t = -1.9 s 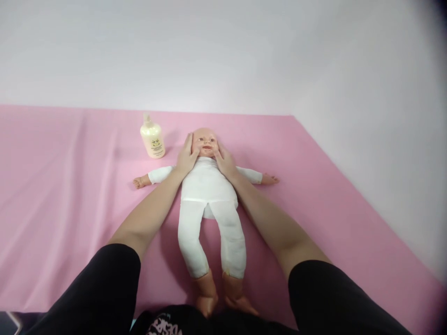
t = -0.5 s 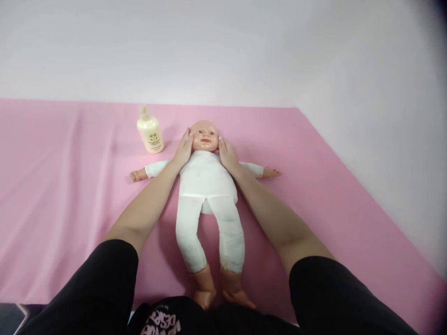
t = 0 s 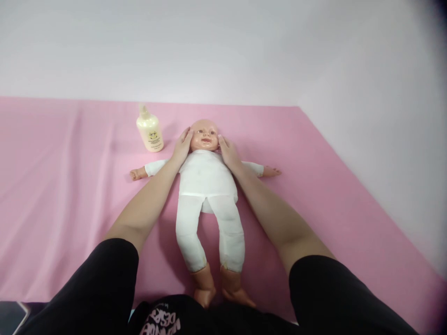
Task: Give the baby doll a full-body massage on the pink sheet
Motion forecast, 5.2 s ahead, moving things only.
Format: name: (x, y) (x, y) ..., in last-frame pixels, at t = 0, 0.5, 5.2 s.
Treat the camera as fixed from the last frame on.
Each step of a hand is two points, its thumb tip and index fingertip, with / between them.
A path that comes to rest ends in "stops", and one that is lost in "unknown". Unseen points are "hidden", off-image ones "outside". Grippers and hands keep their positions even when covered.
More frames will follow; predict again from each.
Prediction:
left hand: (192, 129)/(193, 126) (197, 133)/(191, 126) (206, 149)/(190, 122)
right hand: (219, 134)/(212, 144) (218, 135)/(211, 141) (205, 147)/(213, 128)

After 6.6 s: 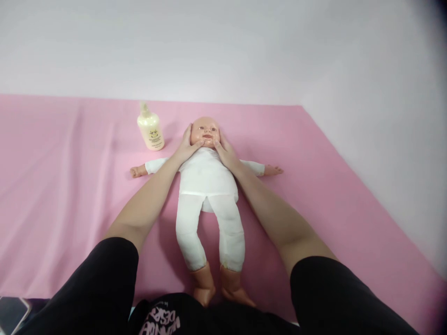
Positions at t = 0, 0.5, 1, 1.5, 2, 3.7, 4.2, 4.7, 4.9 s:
left hand: (204, 141)/(190, 122) (195, 128)/(194, 119) (207, 148)/(193, 121) (202, 138)/(193, 121) unknown
right hand: (214, 138)/(217, 126) (220, 134)/(215, 128) (205, 146)/(216, 124) (212, 140)/(217, 126) (221, 134)/(216, 126) unknown

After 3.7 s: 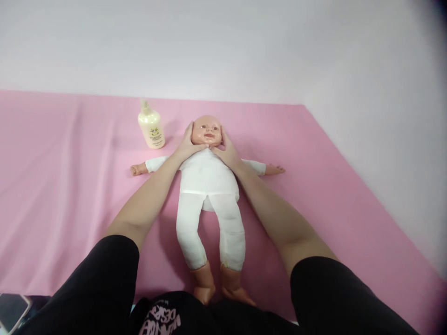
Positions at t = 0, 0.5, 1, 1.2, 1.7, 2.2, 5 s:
left hand: (207, 146)/(192, 119) (209, 147)/(191, 118) (205, 146)/(192, 119) (201, 143)/(194, 117) (196, 140)/(192, 118) (198, 139)/(192, 121) (204, 143)/(195, 116)

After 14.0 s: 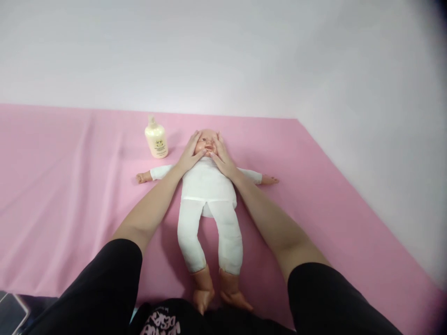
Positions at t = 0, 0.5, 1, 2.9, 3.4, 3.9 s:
left hand: (206, 151)/(203, 131) (203, 148)/(200, 132) (194, 135)/(193, 120) (227, 167)/(232, 150) (232, 169)/(238, 157) (232, 172)/(232, 152)
right hand: (209, 152)/(211, 135) (205, 149)/(210, 133) (217, 144)/(217, 135) (211, 161)/(212, 145) unknown

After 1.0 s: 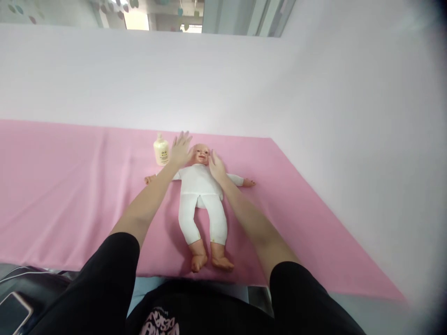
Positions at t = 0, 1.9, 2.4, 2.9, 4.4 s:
left hand: (192, 147)/(191, 137) (216, 168)/(220, 158) (219, 169)/(225, 163) (220, 172)/(220, 159) (207, 188)/(212, 186)
right hand: (209, 154)/(210, 149) (205, 164)/(206, 154) unknown

